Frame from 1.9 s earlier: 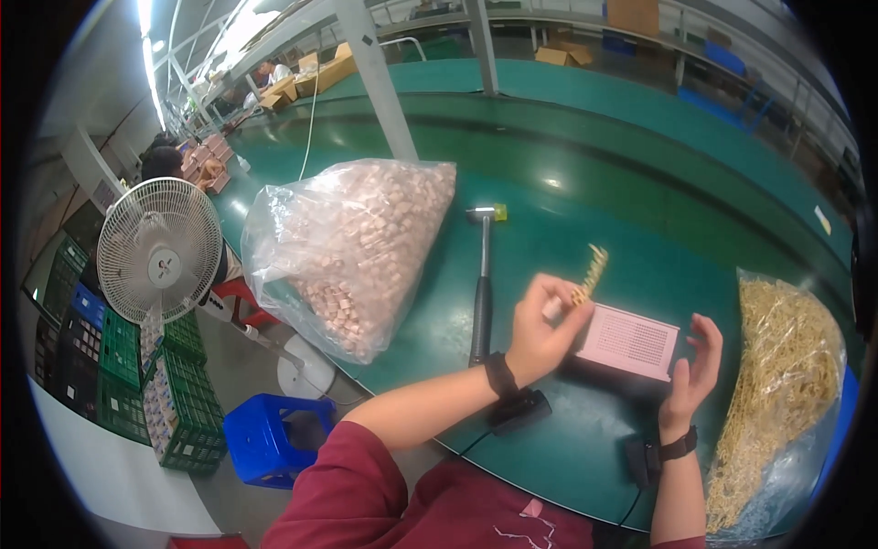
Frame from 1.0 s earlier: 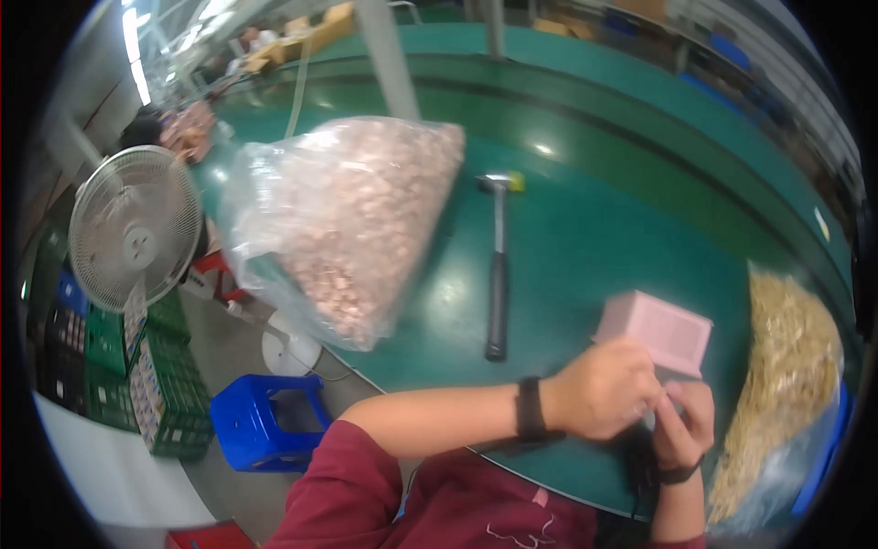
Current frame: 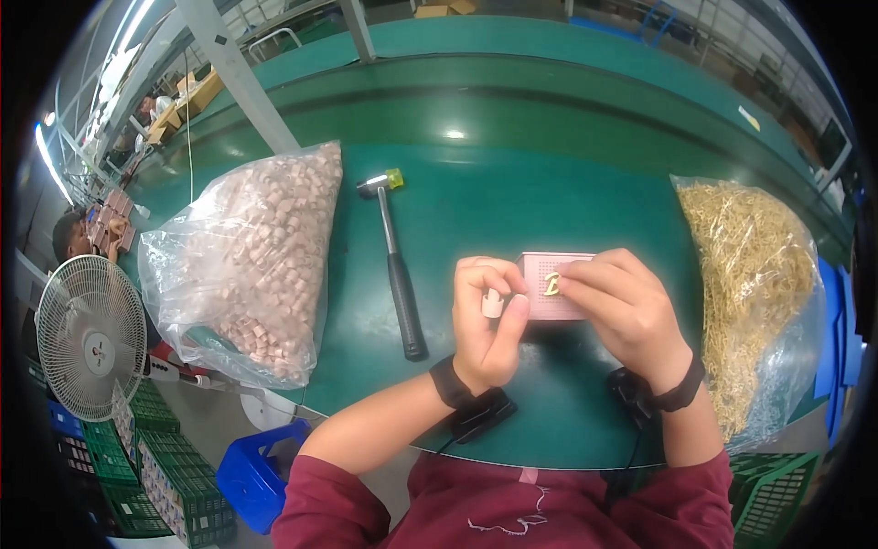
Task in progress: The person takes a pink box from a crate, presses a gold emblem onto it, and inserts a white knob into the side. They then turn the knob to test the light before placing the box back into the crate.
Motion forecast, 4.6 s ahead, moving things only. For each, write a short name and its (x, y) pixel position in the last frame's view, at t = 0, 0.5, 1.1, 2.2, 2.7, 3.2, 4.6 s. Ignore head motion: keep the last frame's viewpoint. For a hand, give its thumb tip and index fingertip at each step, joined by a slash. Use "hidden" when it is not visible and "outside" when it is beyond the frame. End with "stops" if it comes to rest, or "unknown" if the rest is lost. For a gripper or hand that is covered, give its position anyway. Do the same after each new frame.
pink box: (556, 288) (564, 282) (578, 293) (579, 298) (576, 296) (575, 296) (583, 267)
gold lettering emblem: (554, 284) (576, 284) (582, 294) (581, 315) (583, 314) (581, 313) hidden
small white knob: (492, 305) (498, 254) (510, 257) (516, 259) (512, 256) hidden hidden
left hand: (517, 300)/(505, 288) (549, 267)/(518, 243) (564, 292)/(517, 251) (581, 325)/(520, 255) (567, 303)/(517, 249) unknown
right hand: (585, 302)/(574, 280) (622, 269)/(618, 228) (607, 300)/(604, 246) (592, 322)/(609, 244) (597, 318)/(604, 244) (601, 312)/(607, 242) (615, 302)/(647, 263)

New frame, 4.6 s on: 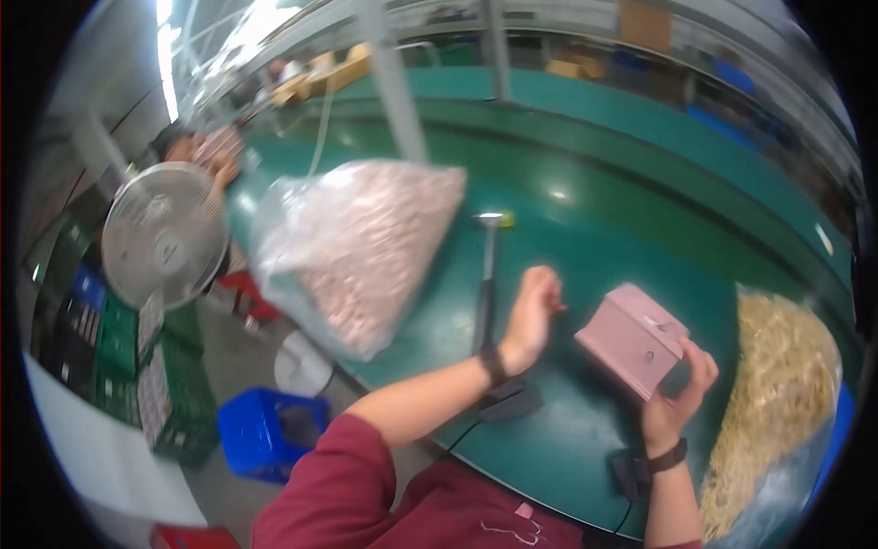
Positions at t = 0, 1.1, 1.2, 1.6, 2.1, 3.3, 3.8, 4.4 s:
small white knob: hidden (609, 340) (614, 342) (603, 339) (590, 335) (587, 341) (594, 336) (594, 339)
left hand: (544, 277)/(555, 280) (607, 350)/(613, 333) (608, 348)/(614, 334) (588, 335)/(577, 341) (592, 338)/(588, 335) (587, 339)/(573, 346) (592, 341)/(599, 319) (588, 340)/(591, 326)
right hand: (650, 375)/(684, 345) (649, 380)/(655, 347) (648, 381)/(660, 348) (633, 378)/(641, 350) (634, 382)/(644, 349) (632, 379)/(641, 352) (634, 380)/(647, 350) (635, 380)/(654, 349)

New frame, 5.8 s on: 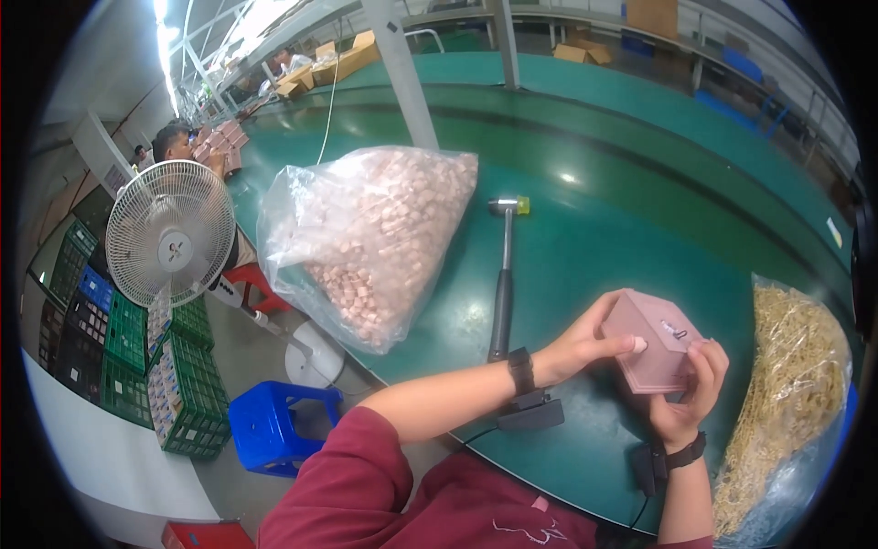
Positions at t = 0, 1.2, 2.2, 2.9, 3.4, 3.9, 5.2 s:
pink box: (653, 340) (660, 336) (650, 340) (655, 331) (663, 333) (644, 340) (685, 290)
left hand: (634, 342)/(634, 291) (639, 345)/(633, 334) (631, 324)/(621, 333) (636, 329)/(619, 340) (642, 339)/(637, 328) (625, 337)/(609, 349) (660, 330)/(643, 329)
right hand: (665, 378)/(692, 346) (660, 373)/(698, 339) (649, 373)/(675, 342) (663, 369)/(689, 333) (665, 371)/(697, 336) (644, 380)/(668, 350) (689, 329)/(715, 298)

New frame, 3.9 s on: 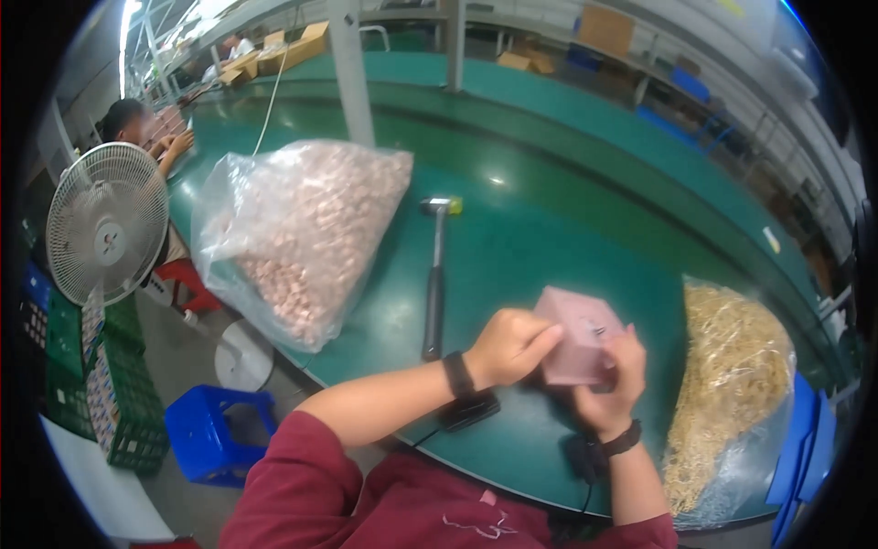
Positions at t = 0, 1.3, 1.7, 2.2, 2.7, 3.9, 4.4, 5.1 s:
pink box: (578, 336) (616, 289) (621, 282) (600, 313) (582, 335) (573, 329) (577, 315) outside
small white knob: hidden hidden hidden hidden (563, 371) (543, 367) (536, 351) hidden
left hand: (558, 333)/(543, 346) (593, 327)/(576, 326) (598, 322)/(579, 320) (581, 358)/(558, 359) (566, 376)/(538, 378) (543, 366)/(526, 363) (541, 352)/(528, 357) (600, 540)/(611, 532)
right hand: (580, 374)/(602, 345) (622, 325)/(648, 295) (634, 311)/(648, 292) (615, 334)/(628, 301) (601, 373)/(625, 326) (609, 349)/(613, 325) (576, 352)/(620, 309) unknown

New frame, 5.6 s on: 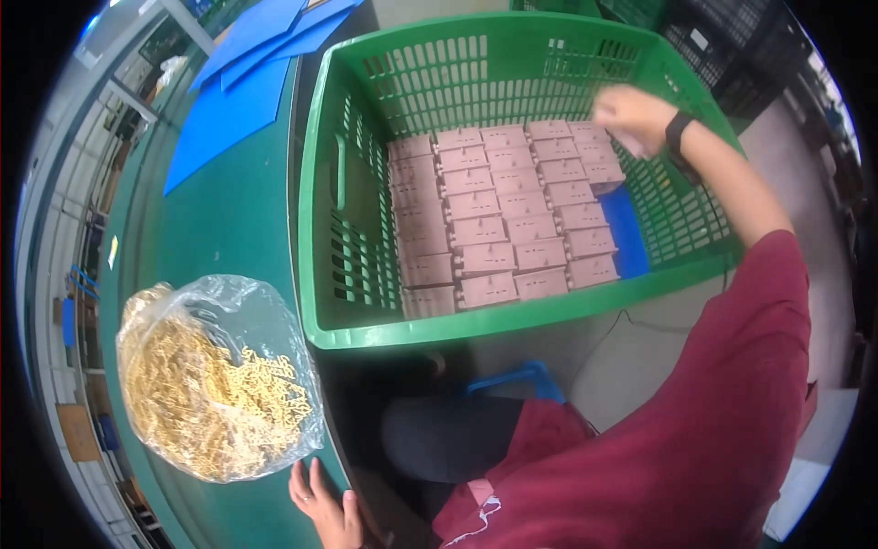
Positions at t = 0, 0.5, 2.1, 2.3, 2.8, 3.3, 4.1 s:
pink box: (627, 137) (611, 191) hidden hidden hidden hidden hidden
left hand: (352, 490)/(313, 464) (349, 489)/(309, 474) (351, 492)/(313, 471) (333, 542)/(295, 529) outside outside unknown
right hand: (635, 141)/(605, 123) (632, 189)/(622, 191) (492, 83)/(469, 68) (280, 273)/(255, 275) (249, 292)/(239, 288) (220, 257)/(224, 248) (211, 266)/(222, 263)

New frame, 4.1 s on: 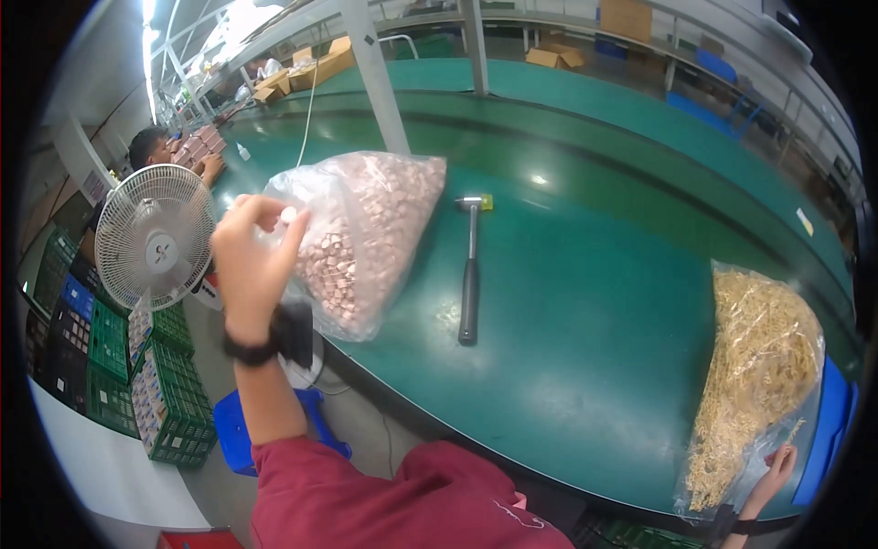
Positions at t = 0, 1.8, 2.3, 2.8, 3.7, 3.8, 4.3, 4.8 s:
left hand: (296, 216)/(280, 219) outside/(348, 500) outside/(355, 504) outside/(350, 520) (354, 519)/(338, 512) (350, 517)/(334, 509) (299, 492)/(292, 484) (283, 483)/(284, 474)

